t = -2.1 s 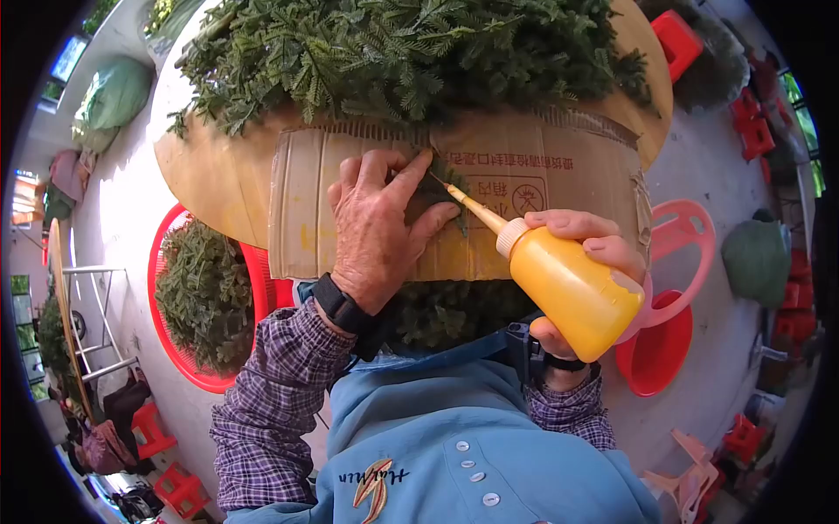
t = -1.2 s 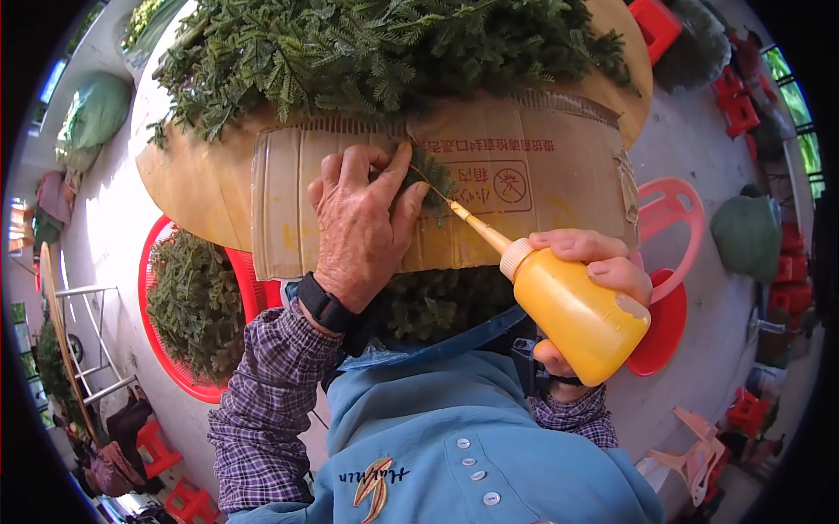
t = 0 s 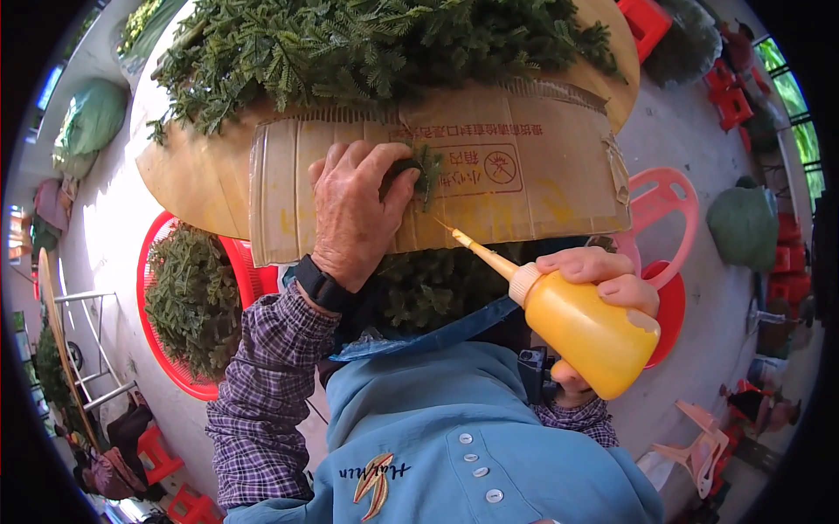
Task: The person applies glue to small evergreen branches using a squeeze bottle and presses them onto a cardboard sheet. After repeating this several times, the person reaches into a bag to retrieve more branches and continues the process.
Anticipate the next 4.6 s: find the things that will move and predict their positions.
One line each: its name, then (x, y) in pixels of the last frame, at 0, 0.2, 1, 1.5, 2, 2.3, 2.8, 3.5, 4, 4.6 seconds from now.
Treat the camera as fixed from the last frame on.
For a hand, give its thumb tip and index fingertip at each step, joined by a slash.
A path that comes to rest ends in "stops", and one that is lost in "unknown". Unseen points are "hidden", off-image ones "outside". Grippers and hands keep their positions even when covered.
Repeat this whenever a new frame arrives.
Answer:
yellow squeeze bottle: (585, 327) (634, 325) (614, 277) (613, 288) (622, 283) (613, 296) (540, 283) (550, 308) (564, 334) (568, 353)
small evergreen sprig: (422, 173) (409, 236) hidden hidden hidden hidden hidden hidden hidden hidden
small evergreen sprig: hidden hidden (313, 80) (369, 171) (407, 184) (413, 184) (417, 183) stops
small evergreen sprig: hidden hidden hidden (344, 125) (319, 152) stops
left hand: (408, 177)/(400, 150) (389, 242)/(382, 225) (279, 104)/(270, 93) (377, 229)/(377, 216) (405, 217)/(402, 191) (406, 202)/(389, 157) (414, 208)/(392, 160) (406, 202)/(395, 166) (405, 200)/(395, 165) (404, 194)/(396, 158)
right hand: (542, 386)/(610, 292) (610, 399)/(660, 288) (605, 348)/(637, 235) (596, 366)/(637, 248) (592, 352)/(649, 247) (568, 366)/(645, 259) (488, 335)/(561, 251) (498, 356)/(573, 279) (511, 383)/(588, 307) (519, 395)/(592, 326)

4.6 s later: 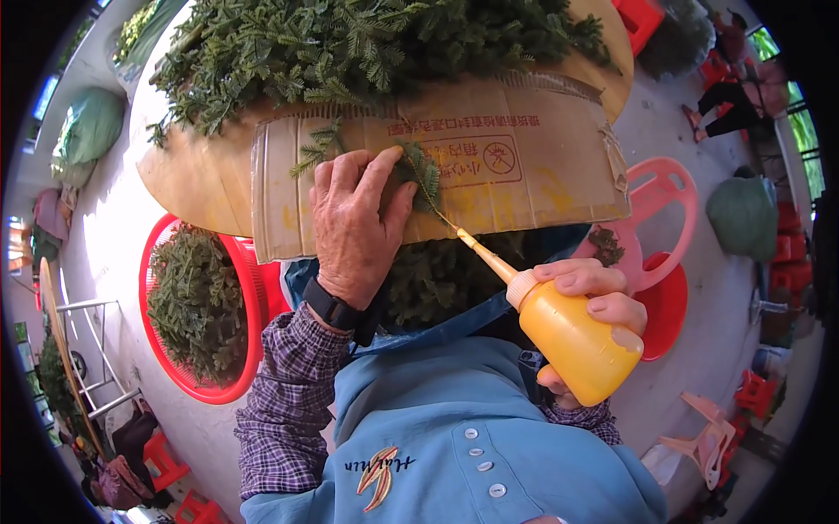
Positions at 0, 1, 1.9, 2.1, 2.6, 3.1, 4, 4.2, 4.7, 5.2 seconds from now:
yellow squeeze bottle: (574, 335) (626, 330) (607, 273) (582, 266) (493, 234) (423, 228) (473, 229) (485, 218) (509, 199) (529, 188)
small evergreen sprig: (317, 148) (317, 148) (323, 181) (334, 182) (329, 180) (326, 180) (338, 182) stops
left hand: (404, 187)/(395, 152) (377, 265)/(367, 254) (304, 199)/(300, 174) (326, 204)/(316, 185) (331, 200)/(275, 144) (333, 202)/(272, 145) (337, 202)/(324, 171) stops
right hand: (526, 381)/(597, 307) (590, 388)/(651, 294) (576, 360)/(630, 227) (553, 351)/(611, 217) (469, 342)/(504, 178) (398, 313)/(421, 182) (447, 313)/(476, 183) (463, 299)/(493, 171) (498, 280)/(521, 148) (520, 266)/(538, 140)

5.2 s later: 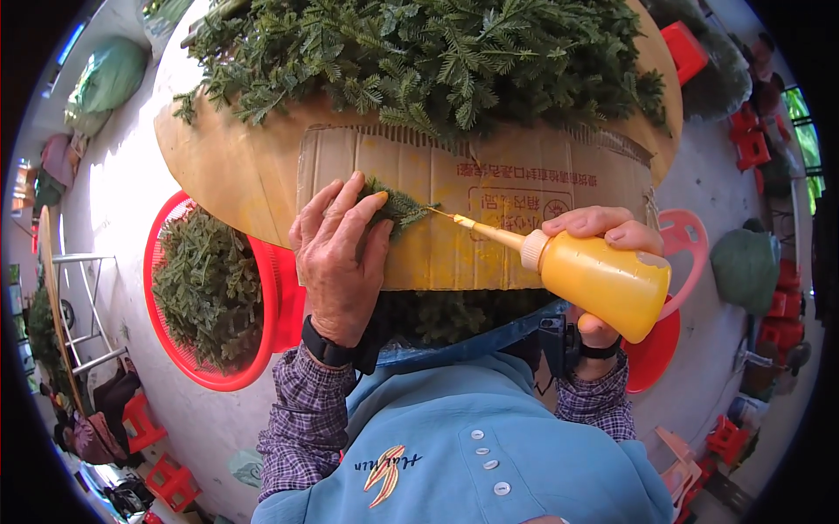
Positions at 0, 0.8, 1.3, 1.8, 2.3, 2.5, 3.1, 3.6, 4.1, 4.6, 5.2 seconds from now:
yellow squeeze bottle: (598, 280) (639, 309) (635, 305) (643, 308) (639, 314) (633, 324) (569, 358) (538, 342) (555, 359) (554, 364) (584, 375)
small evergreen sprig: hidden hidden hidden (413, 237) (424, 219) (428, 220) (424, 219) (421, 216) (422, 219) stops
left hand: (381, 225)/(378, 196) (397, 308)/(401, 292) (393, 159)/(414, 136) (391, 241)/(394, 221) (410, 234)/(401, 197) (414, 224)/(410, 195) (408, 233)/(396, 195) (417, 236)/(401, 198) (405, 236)/(403, 199) stops
right hand: (575, 346)/(615, 236) (623, 365)/(662, 266) (615, 364)/(656, 268) (623, 367)/(666, 271) (615, 382)/(666, 275) (608, 392)/(660, 283) (519, 406)/(592, 326) (480, 383)/(552, 313) (503, 403)/(568, 334) (502, 402)/(570, 340) (543, 421)/(603, 350)

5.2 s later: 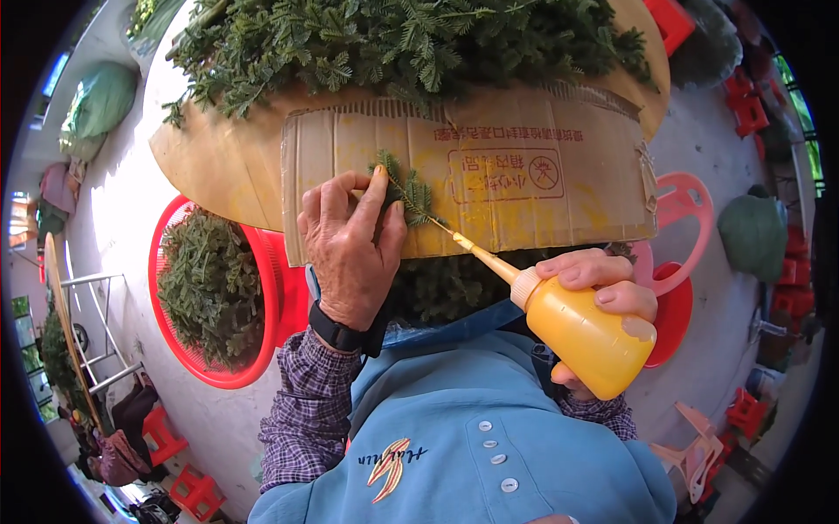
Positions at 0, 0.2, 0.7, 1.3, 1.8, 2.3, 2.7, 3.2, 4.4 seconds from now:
yellow squeeze bottle: (585, 331) (591, 328) (651, 308) (645, 294) (647, 293) (647, 290) (633, 285) (610, 280) (591, 285)
small evergreen sprig: (405, 190) (408, 189) (466, 276) hidden hidden hidden hidden hidden hidden
small evergreen sprig: hidden hidden hidden (332, 95) (408, 161) (408, 161) (425, 185) (414, 185) (422, 185)
left hand: (392, 208)/(384, 173) (391, 206)/(385, 170) (407, 204)/(405, 156) (307, 106)/(310, 91) (329, 186)/(331, 160) (389, 216)/(409, 184) (392, 229)/(406, 188) (391, 228)/(407, 192) (397, 228)/(410, 195)
right hand: (545, 387)/(603, 301) (553, 383)/(608, 295) (627, 369)/(670, 274) (621, 360)/(665, 257) (625, 370)/(670, 253) (629, 365)/(672, 251) (599, 352)/(659, 247) (578, 355)/(638, 243) (553, 350)/(610, 252)

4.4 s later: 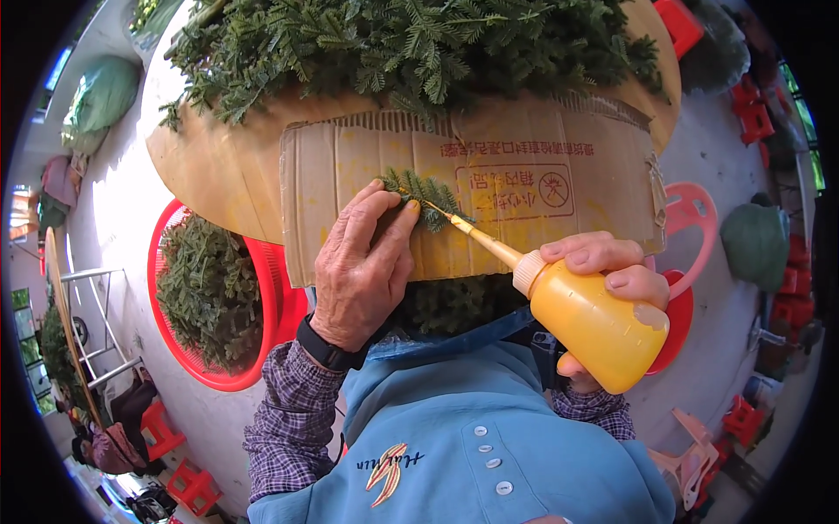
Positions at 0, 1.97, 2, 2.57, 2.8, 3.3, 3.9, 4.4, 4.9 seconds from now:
yellow squeeze bottle: (593, 318) (647, 311) (648, 310) (644, 317) (643, 323) (636, 341) (578, 330) (553, 312) (565, 322)
small evergreen sprig: hidden (433, 16) (437, 16) (409, 202) (419, 201) (426, 186) (434, 182) stops
left hand: (396, 241)/(410, 209) (397, 29)/outside (397, 27)/(388, 1) (419, 256)/(425, 245) (432, 254)/(432, 234) (428, 212)/(411, 174) (426, 202)/(415, 167) (435, 208)/(414, 170) (431, 203)/(417, 166)
right hand: (550, 380)/(615, 285) (619, 367)/(667, 278) (619, 366)/(667, 277) (614, 379)/(666, 286) (612, 381)/(669, 290) (589, 403)/(672, 314) (525, 384)/(606, 298) (502, 361)/(583, 278) (513, 367)/(592, 290)

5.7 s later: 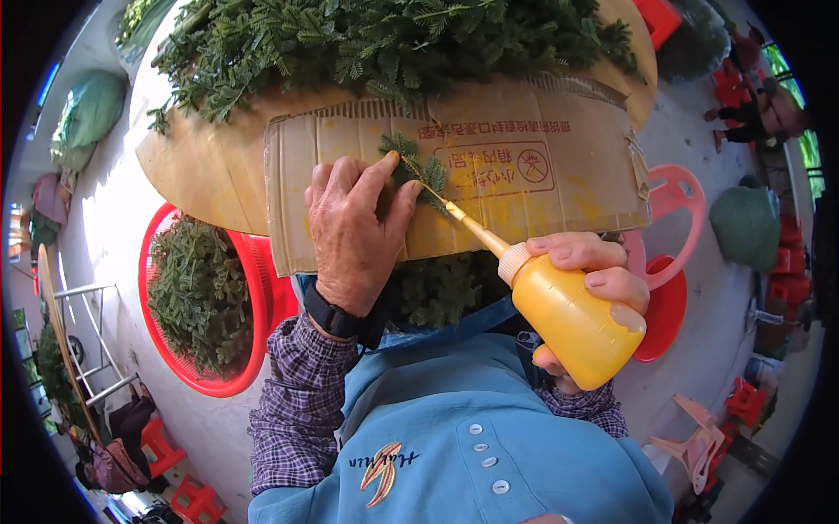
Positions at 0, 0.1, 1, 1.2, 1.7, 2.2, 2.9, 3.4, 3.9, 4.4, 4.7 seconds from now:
yellow squeeze bottle: (572, 314) (576, 318) (633, 336) (643, 318) (648, 290) (642, 295) (622, 318) (679, 92) (651, 215) (632, 276) (635, 237)
small evergreen sprig: (416, 170) (416, 170) (396, 214) (419, 286) hidden hidden hidden hidden hidden hidden hidden
small evergreen sprig: hidden hidden hidden hidden hidden (361, 115) (370, 183) (408, 166) (410, 163) (420, 170) (422, 150)
left hand: (407, 186)/(393, 157) (409, 188)/(394, 159) (390, 234)/(365, 216) (393, 292)/(379, 274) (419, 174)/(388, 182) (371, 139)/(344, 168) (365, 222)/(361, 192) (396, 180)/(394, 138) (405, 226)/(398, 178) (403, 233)/(409, 183) (405, 221)/(417, 169)
right hand: (522, 366)/(594, 286) (526, 369)/(597, 290) (594, 389)/(658, 309) (614, 378)/(666, 295) (627, 357)/(665, 262) (622, 358)/(661, 268) (575, 357)/(638, 280) (618, 65)/(684, 13) (686, 254)/(659, 156) (625, 344)/(655, 227) (610, 314)/(651, 197)

